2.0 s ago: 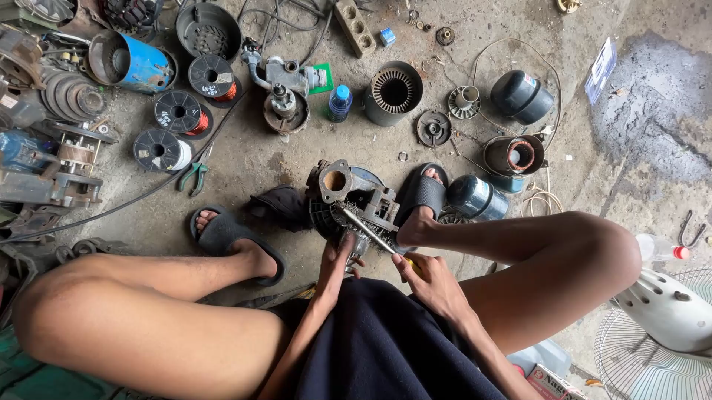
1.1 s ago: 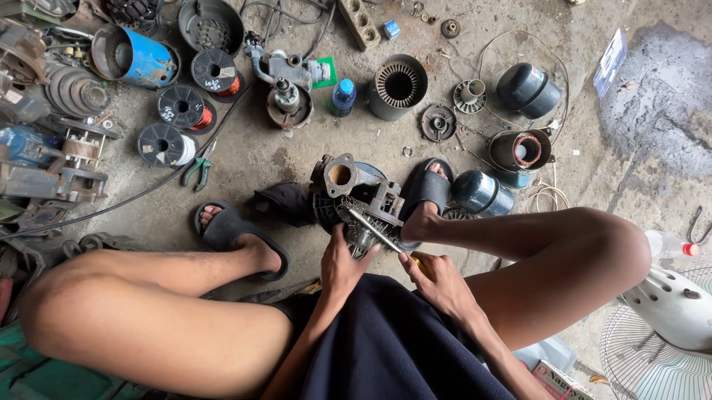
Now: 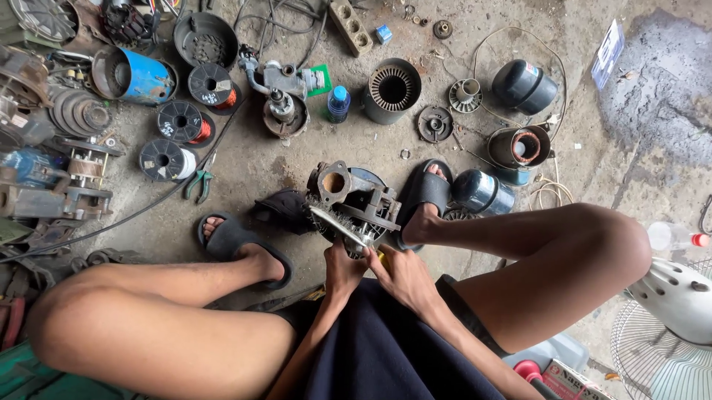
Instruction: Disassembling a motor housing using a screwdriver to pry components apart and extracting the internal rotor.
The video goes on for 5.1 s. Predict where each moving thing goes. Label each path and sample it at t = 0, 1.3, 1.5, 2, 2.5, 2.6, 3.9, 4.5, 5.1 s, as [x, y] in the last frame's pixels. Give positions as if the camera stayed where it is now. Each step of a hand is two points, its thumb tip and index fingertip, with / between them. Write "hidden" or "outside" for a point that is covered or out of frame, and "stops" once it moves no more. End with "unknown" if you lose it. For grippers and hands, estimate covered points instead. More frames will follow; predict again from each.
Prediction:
wire brush with yellow handle: [356, 238] [364, 246] [370, 259] [364, 256] [358, 254] [362, 260] [363, 247] [365, 258] [351, 240]
left hand: [375, 250]/[360, 246] [383, 257]/[365, 247] [377, 260]/[359, 251] [374, 258]/[360, 250] [370, 254]/[359, 253] [370, 255]/[358, 245] [380, 258]/[371, 251] [367, 253]/[351, 233] [370, 250]/[357, 241]
right hand: [365, 253]/[378, 267] [374, 260]/[387, 274] [385, 275]/[406, 292] [379, 271]/[399, 292] [374, 270]/[395, 290] [376, 273]/[398, 293] [376, 263]/[400, 280] [379, 272]/[402, 283] [365, 257]/[382, 269]

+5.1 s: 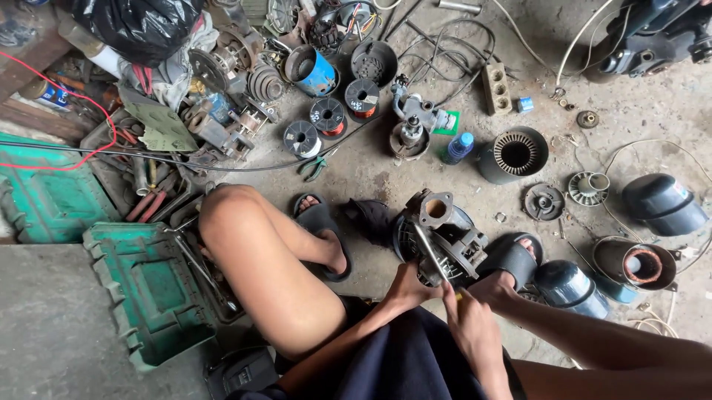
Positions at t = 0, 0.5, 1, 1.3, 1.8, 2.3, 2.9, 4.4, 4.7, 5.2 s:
metal pump housing with rotor and shaft: [445, 236] [446, 236] [443, 240] [443, 239] [443, 246] [442, 243] [443, 239] [451, 241] [449, 238] [487, 224]
wire brush with yellow handle: [438, 269] [434, 260] [447, 272] [445, 264] [499, 268] [542, 257] [535, 254] [500, 227] stops
left hand: [448, 292]/[438, 278] [445, 284]/[438, 286] [443, 294]/[439, 287] [443, 288]/[430, 268] [446, 288]/[426, 277] [423, 258]/[433, 281] [417, 250]/[415, 263] [428, 181]/[444, 193] [429, 181]/[442, 193] [388, 149]/[449, 149]
right hand: [445, 289]/[454, 311] [440, 277]/[450, 299] [454, 290]/[463, 318] [452, 281]/[456, 306] [503, 287]/[493, 316] [543, 277]/[516, 304] [538, 271]/[515, 299] [446, 266]/[494, 238] [445, 254]/[482, 232] [496, 259]/[511, 248]

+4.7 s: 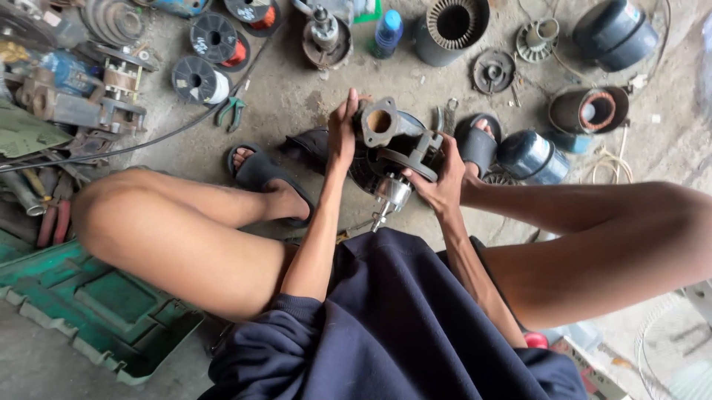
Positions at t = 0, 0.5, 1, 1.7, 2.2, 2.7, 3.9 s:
metal pump housing with rotor and shaft: [396, 151] [430, 128] [396, 143] [363, 170] [306, 170] [332, 155] [332, 155]
left hand: [353, 92]/[373, 99] [269, 81]/[352, 51] [336, 96]/[350, 83] [292, 155]/[319, 126] [212, 176]/[232, 138] [342, 221]/[281, 125] [332, 194]/[294, 116]
right hand: [397, 171]/[429, 131] [451, 159]/[463, 138] [436, 149]/[436, 130] [452, 154]/[414, 136] [403, 192]/[401, 124] [386, 194]/[405, 133] [392, 165]/[410, 147]

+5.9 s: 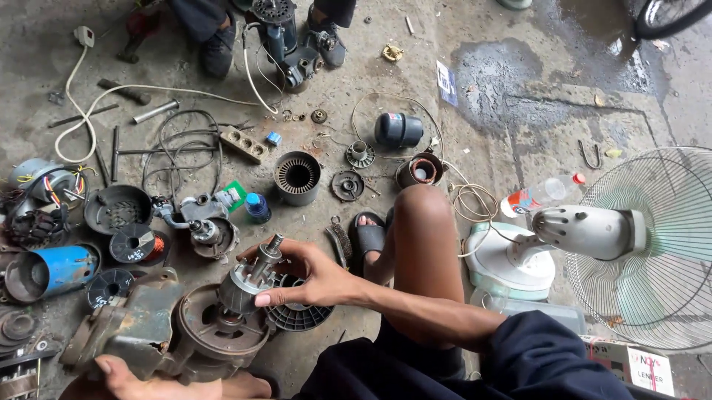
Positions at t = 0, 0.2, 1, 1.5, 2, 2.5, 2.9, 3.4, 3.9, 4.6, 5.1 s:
metal pump housing with rotor and shaft: [189, 322] [204, 324] [259, 257] [296, 274] [296, 265] [301, 261] [303, 262] [304, 265] [302, 271] [295, 272] [295, 269]
right hand: [260, 308]/[246, 259] [259, 316]/[247, 263] [288, 275]/[281, 233] [315, 278]/[313, 254] [307, 275]/[313, 252] [303, 273]/[323, 256] [321, 271]/[337, 262] [316, 226]/[331, 227] [331, 242]/[347, 249] [337, 250]/[330, 241] [335, 235]/[346, 247]

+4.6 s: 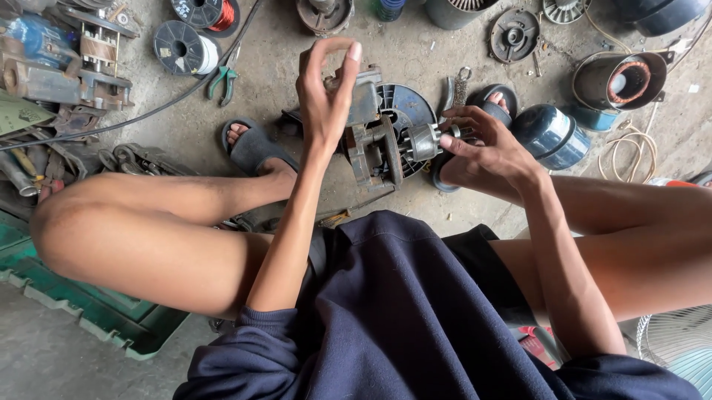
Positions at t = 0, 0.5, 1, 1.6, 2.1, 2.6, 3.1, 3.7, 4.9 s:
metal pump housing with rotor and shaft: [376, 136] [378, 125] [382, 124] [374, 138] [403, 151] [412, 138] [426, 144] [428, 134] [416, 116]
left hand: [359, 56]/[354, 45] [430, 162]/[424, 124] [430, 131]/[427, 115] [349, 41]/[379, 72] [311, 148]/[342, 144] [427, 181]/[428, 186] [429, 198]/[428, 206] [376, 132]/[386, 98] [395, 144]/[375, 122]
right hand: [445, 146]/[442, 118] [455, 114]/[454, 133] [487, 104]/[472, 125] [437, 117]/[426, 122] [383, 69]/[394, 84] [344, 131]/[362, 123] [346, 138]/[356, 97] [421, 146]/[440, 141] [411, 138]/[450, 115]

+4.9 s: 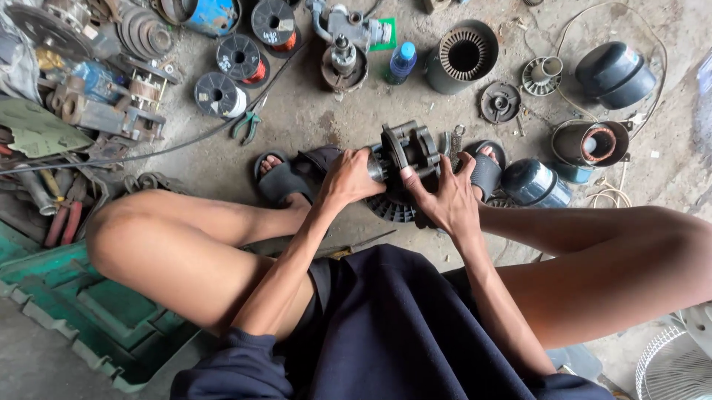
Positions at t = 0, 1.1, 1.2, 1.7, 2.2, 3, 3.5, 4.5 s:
wire brush with yellow handle: [449, 146] [449, 146] [449, 146] [445, 143] [455, 151] [347, 228] [316, 243] [301, 250]
left hand: [388, 182]/[370, 162] [375, 179]/[362, 153] [372, 170]/[364, 157] [368, 165]/[364, 159] [368, 165]/[363, 163] [364, 178]/[346, 165] [368, 177]/[352, 151] [377, 178]/[355, 152]
right hand: [403, 176]/[437, 158] [483, 144]/[491, 154] [455, 166]/[463, 173] [439, 168]/[444, 171] [462, 164]/[459, 177] [411, 220]/[422, 219] [392, 225]/[405, 233] [385, 228]/[404, 230]

